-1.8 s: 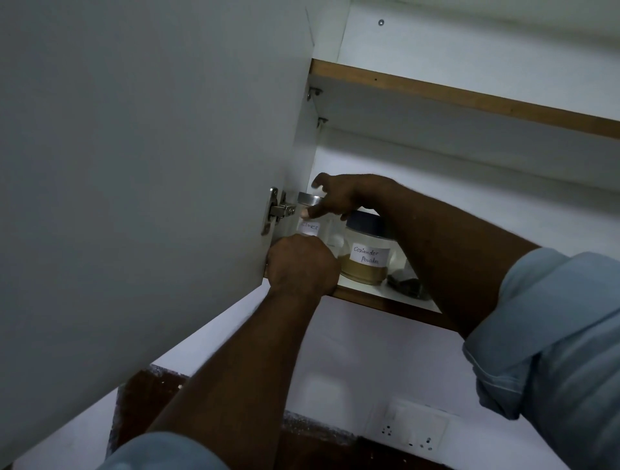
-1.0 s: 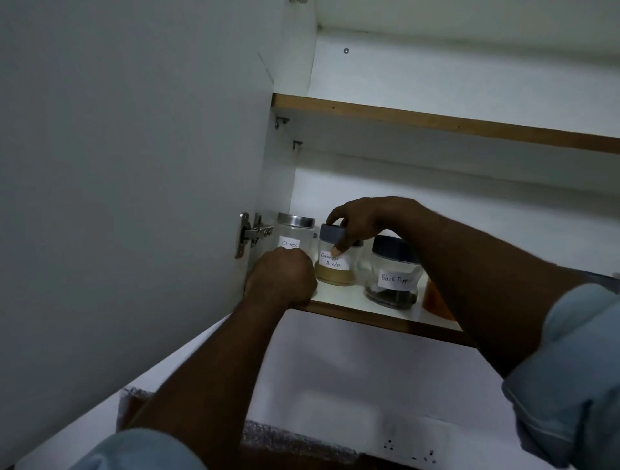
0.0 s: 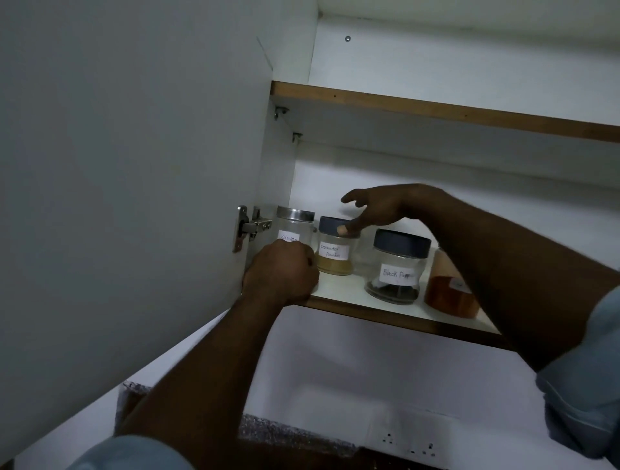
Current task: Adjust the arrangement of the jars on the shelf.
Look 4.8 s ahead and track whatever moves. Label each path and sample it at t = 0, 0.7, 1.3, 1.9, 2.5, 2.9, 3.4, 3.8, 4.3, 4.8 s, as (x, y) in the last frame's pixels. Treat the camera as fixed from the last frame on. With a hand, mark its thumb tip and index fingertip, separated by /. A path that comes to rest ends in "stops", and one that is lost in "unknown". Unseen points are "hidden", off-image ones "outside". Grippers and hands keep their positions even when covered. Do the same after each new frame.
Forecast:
black pepper jar with grey lid: (397, 267) (388, 257) (381, 252) stops
red chilli powder jar: (452, 286) (452, 286) (452, 286) (461, 278) (435, 264) (428, 261) stops
cinnamon jar with steel lid: hidden hidden hidden (532, 296) (532, 296) (532, 296) (532, 296) (532, 296) (508, 277) (482, 269)
left hand: (309, 263)/(312, 265) (363, 282)/(349, 277) (362, 278)/(347, 277) (385, 282)/(381, 283) (423, 293)/(407, 289) (424, 294)/(411, 289) (422, 294)/(409, 290) (417, 299)/(415, 295) (483, 307)/(462, 308) (484, 307)/(463, 302)
right hand: (340, 230)/(341, 201) (397, 260)/(382, 227) (387, 255)/(383, 232) (475, 274)/(439, 235) (434, 261)/(430, 235) (430, 258)/(424, 230) (432, 258)/(421, 227) (505, 250)/(482, 219) (507, 278)/(485, 238) (484, 269)/(471, 235)

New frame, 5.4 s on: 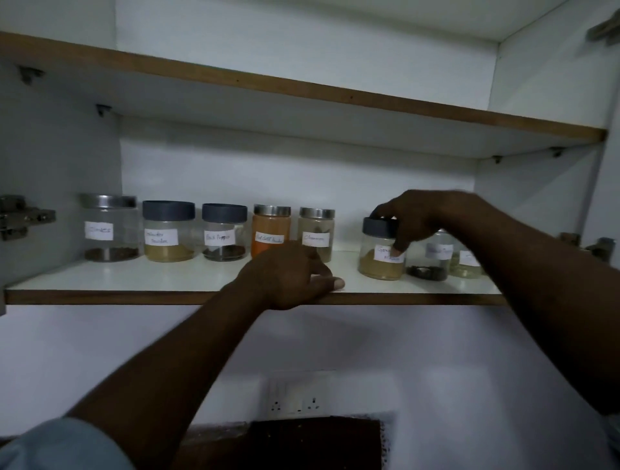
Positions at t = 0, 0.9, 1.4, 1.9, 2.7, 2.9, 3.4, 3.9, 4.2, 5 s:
garam masala jar with grey lid: (383, 249) (356, 238) stops
black pepper jar with steel lid: (429, 256) (429, 256) (429, 256) (455, 251) (411, 242) (405, 241) (400, 239) stops
fennel jar with steel lid: (467, 261) (467, 261) (467, 261) (467, 261) (467, 261) (467, 261) (467, 261) (479, 249) (455, 243) (443, 242)
left hand: (342, 275)/(329, 278) (379, 278)/(344, 278) (378, 277)/(344, 278) (410, 277)/(402, 279) (424, 275)/(403, 276) (423, 275)/(403, 277) (423, 276)/(403, 279) (444, 276)/(429, 284) (475, 279)/(454, 283) (482, 279)/(457, 290)
right hand: (394, 252)/(374, 219) (357, 242)/(353, 219) (362, 240)/(358, 196) (451, 250)/(437, 214) (407, 241)/(406, 222) (404, 240)/(404, 225) (402, 240)/(403, 221) (464, 249)/(468, 222) (443, 246)/(447, 215) (456, 209)/(471, 181)

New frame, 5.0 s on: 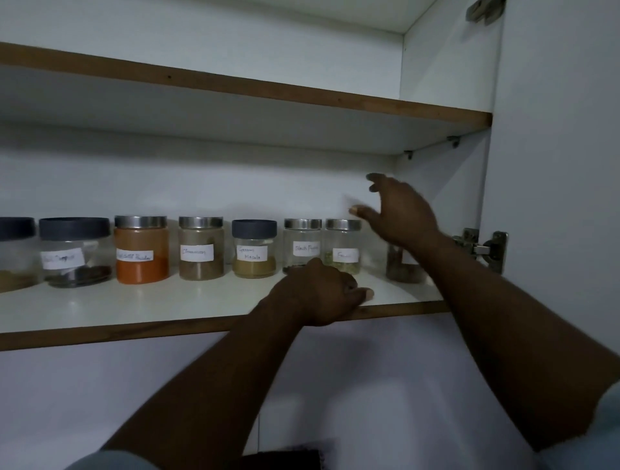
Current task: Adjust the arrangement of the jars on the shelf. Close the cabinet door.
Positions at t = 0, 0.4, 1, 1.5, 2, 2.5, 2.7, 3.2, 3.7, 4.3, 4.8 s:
cinnamon jar with steel lid: (405, 264) (401, 252) (385, 248) (397, 252) (397, 252) (397, 252) (397, 252) (397, 252) (397, 252) hidden hidden
wooden cabinet door with white inside: (560, 174) (560, 174) (560, 174) (560, 174) (560, 174) (560, 174) (560, 174) outside (618, 20) (379, 87) (371, 100)
left hand: (372, 288)/(354, 301) (381, 291)/(367, 283) (382, 295)/(364, 284) (382, 295)/(358, 288) outside/(399, 431) unknown
right hand: (352, 208)/(369, 177) (403, 253)/(397, 219) (383, 250)/(384, 214) (383, 298)/(401, 267) outside unknown

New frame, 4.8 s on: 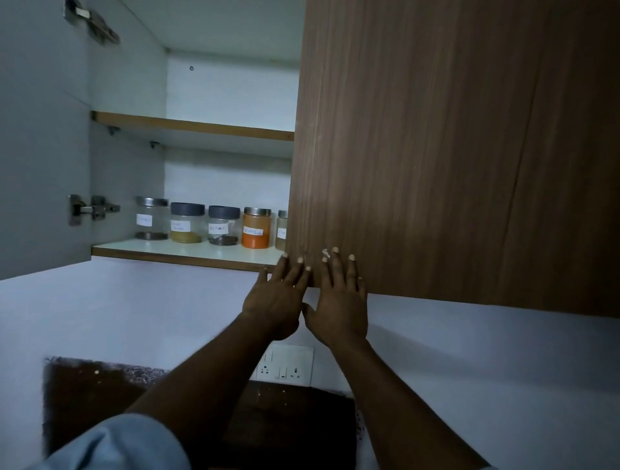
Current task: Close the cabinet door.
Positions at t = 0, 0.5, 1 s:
left hand: (298, 307)/(307, 262) (283, 345)/(296, 291) (44, 338)/(66, 268)
right hand: (298, 301)/(327, 253) (289, 327)/(313, 280) (62, 337)/(70, 284)

